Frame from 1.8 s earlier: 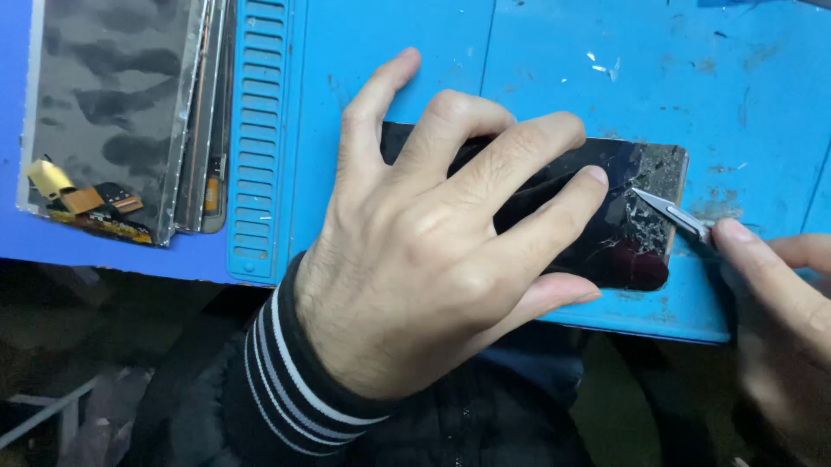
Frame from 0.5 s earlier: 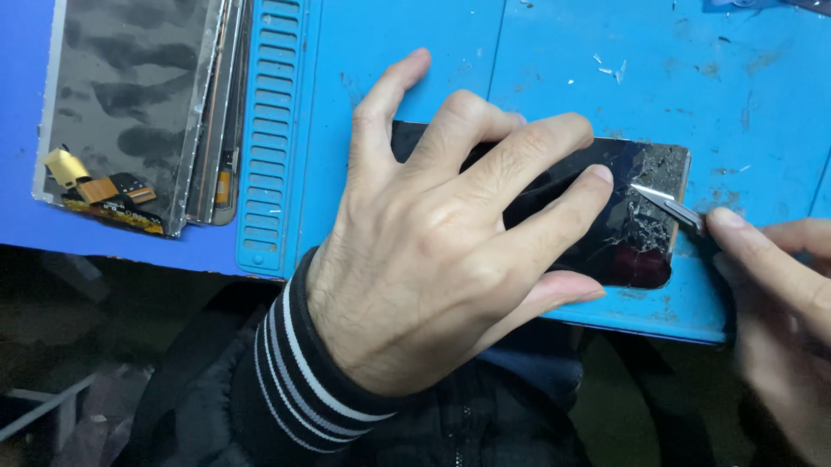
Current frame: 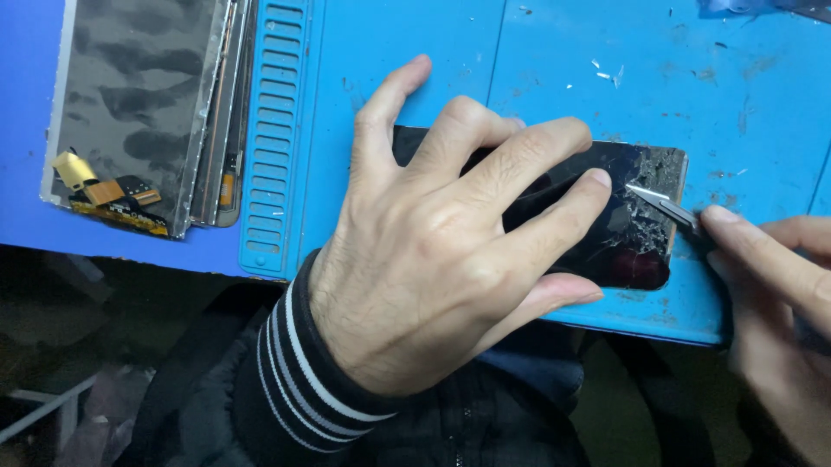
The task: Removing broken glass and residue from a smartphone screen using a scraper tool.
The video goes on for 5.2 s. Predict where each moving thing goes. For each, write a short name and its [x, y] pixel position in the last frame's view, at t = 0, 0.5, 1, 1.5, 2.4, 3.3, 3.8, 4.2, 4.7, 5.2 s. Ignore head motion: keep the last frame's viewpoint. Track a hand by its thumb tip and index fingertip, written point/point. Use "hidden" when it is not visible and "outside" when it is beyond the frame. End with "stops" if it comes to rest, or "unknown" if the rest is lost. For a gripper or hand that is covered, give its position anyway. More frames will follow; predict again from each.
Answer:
metal scalpel with pointed blade: [688, 219] [685, 220] [688, 218] [713, 182] [667, 233] [693, 168] [720, 151] [731, 152] [808, 166] [789, 182]
left hand: [586, 294]/[595, 190] [587, 294]/[597, 190] [590, 293]/[595, 191] [591, 300]/[597, 199] [591, 292]/[599, 189] [652, 186]/[683, 154] [698, 136]/[693, 154] [781, 109]/[708, 152] outside outside
right hand: [728, 274]/[716, 219] [733, 286]/[713, 226] [725, 270]/[715, 222] [781, 199]/[740, 164] [693, 357]/[669, 283] [719, 209]/[698, 210] [749, 231]/[748, 172] [760, 232]/[757, 174] outside [818, 229]/outside

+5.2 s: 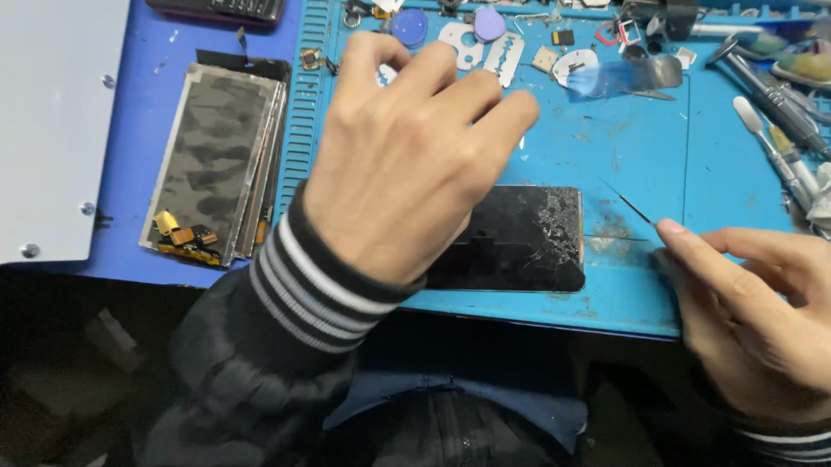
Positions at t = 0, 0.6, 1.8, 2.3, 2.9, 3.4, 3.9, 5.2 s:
metal scalpel with pointed blade: [648, 219] [616, 264] [627, 252] [616, 247] [619, 248] [617, 247] stops
left hand: [494, 108]/[505, 106] [516, 289]/[487, 190] [510, 299]/[482, 188] [511, 292]/[482, 191] [508, 297]/[481, 192] [509, 295]/[480, 192] [506, 296]/[483, 190] [500, 296]/[481, 195]
right hand: [679, 250]/[673, 225] [657, 311]/[629, 260] [674, 281]/[646, 244] [661, 292]/[634, 238] [661, 273]/[639, 239] [663, 281]/[631, 238] [648, 273]/[627, 236] [656, 280]/[630, 239]

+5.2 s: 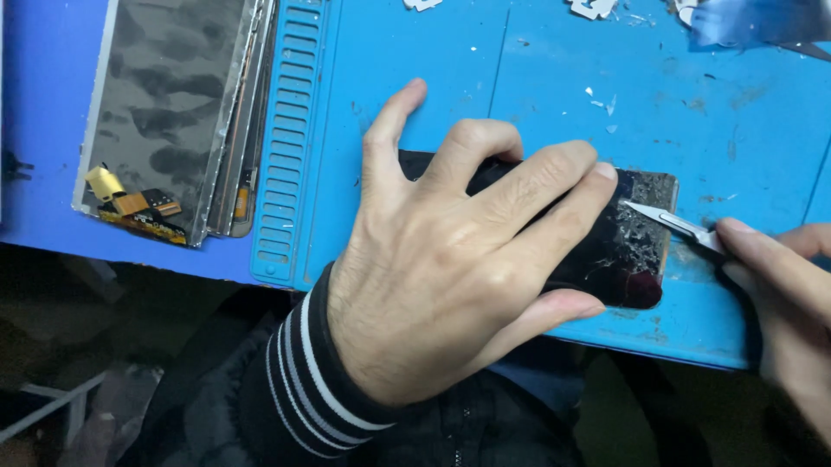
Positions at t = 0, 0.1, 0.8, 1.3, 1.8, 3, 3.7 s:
metal scalpel with pointed blade: [700, 235] [708, 236] [692, 232] [702, 197] [704, 233] [719, 228] [731, 229]
left hand: [594, 311]/[607, 177] [599, 316]/[614, 178] [600, 300]/[609, 174] [605, 303]/[620, 172] [604, 301]/[617, 177] [638, 183]/[620, 211] [677, 163]/[661, 196]
right hand: [747, 280]/[730, 229] [757, 282]/[737, 236] [728, 275]/[720, 228] [738, 249]/[731, 200] [743, 281]/[735, 235] [761, 269]/[758, 227] [755, 259]/[774, 230]

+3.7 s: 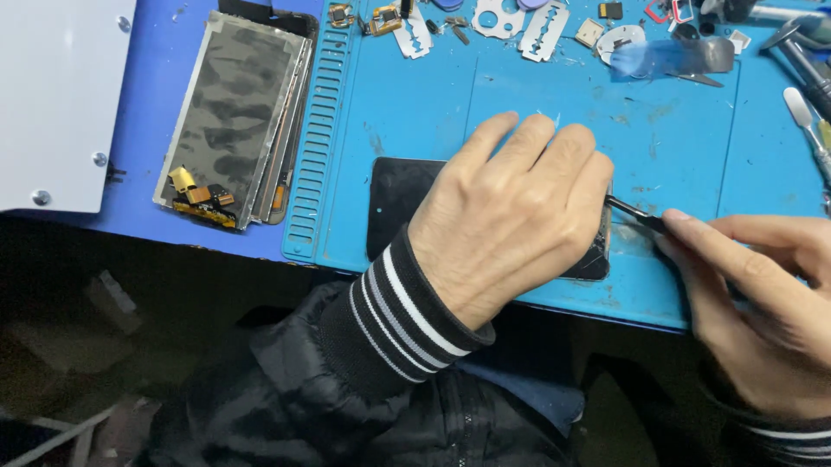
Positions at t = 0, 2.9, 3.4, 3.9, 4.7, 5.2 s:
metal scalpel with pointed blade: [653, 223] hidden hidden [663, 210] [637, 209] [647, 213]
left hand: [573, 160]/[566, 185] [541, 295]/[523, 173] [538, 302]/[524, 178] [536, 307]/[522, 178] [537, 307]/[519, 183] [536, 307]/[521, 185]

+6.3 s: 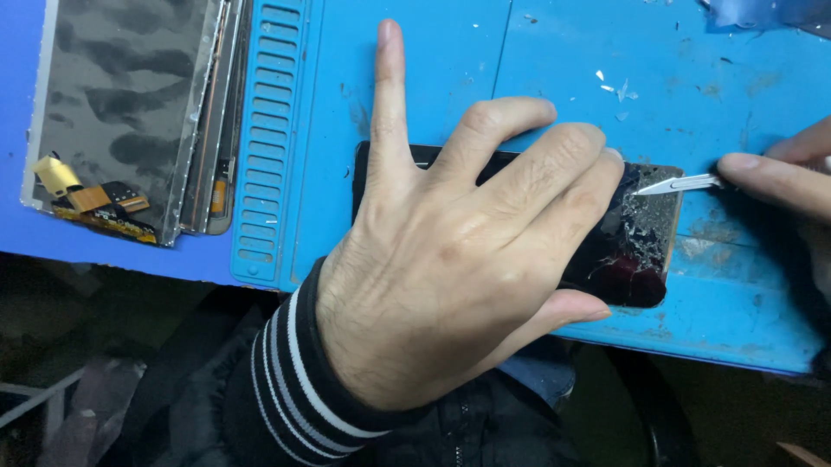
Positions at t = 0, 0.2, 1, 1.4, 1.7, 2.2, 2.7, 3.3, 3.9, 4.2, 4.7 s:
metal scalpel with pointed blade: [706, 180] [697, 179] [694, 179] [719, 171] [706, 177] [698, 177] [708, 182] [723, 182] [700, 177] [690, 173] [712, 176]
right hand: [746, 201]/[737, 160] [752, 195]/[722, 160] [772, 177]/[719, 170] [760, 196]/[743, 147] [757, 191]/[729, 162] [766, 183]/[719, 163] [770, 197]/[731, 172] [768, 197]/[744, 170] [763, 181]/[723, 165] [754, 172]/[710, 160] [765, 191]/[736, 158]

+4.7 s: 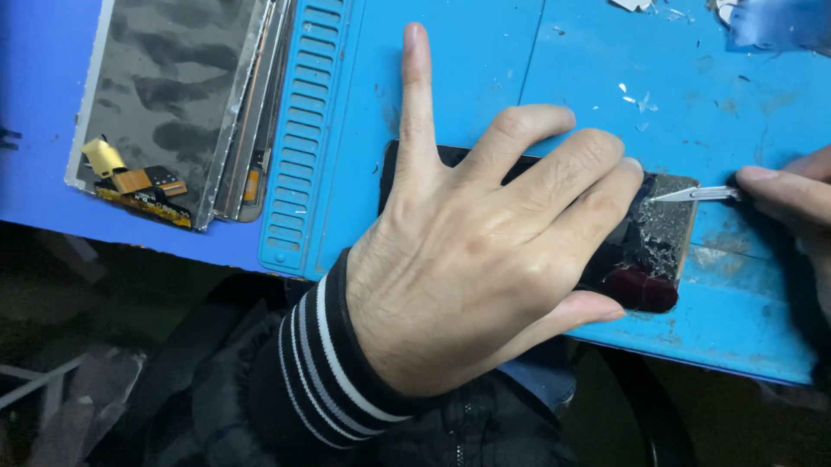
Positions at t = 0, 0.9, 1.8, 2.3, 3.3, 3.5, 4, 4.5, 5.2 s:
metal scalpel with pointed blade: [725, 192] [705, 187] [699, 177] [708, 186] [735, 222] [720, 231] [701, 222] [745, 214] [762, 213]
left hand: [620, 327]/[632, 176] [619, 327]/[630, 177] [615, 327]/[633, 178] [621, 322]/[631, 171] [618, 318]/[638, 175] [621, 317]/[642, 170] [623, 315]/[646, 170] [703, 297]/[686, 141] [686, 186]/[668, 247]
right hand: [777, 209]/[750, 175] [762, 195]/[729, 171] [777, 171]/[722, 165] [769, 192]/[732, 174] [754, 270]/[773, 221] [737, 278]/[754, 234] [730, 268]/[729, 227] [760, 267]/[776, 213] [775, 252]/[807, 217]

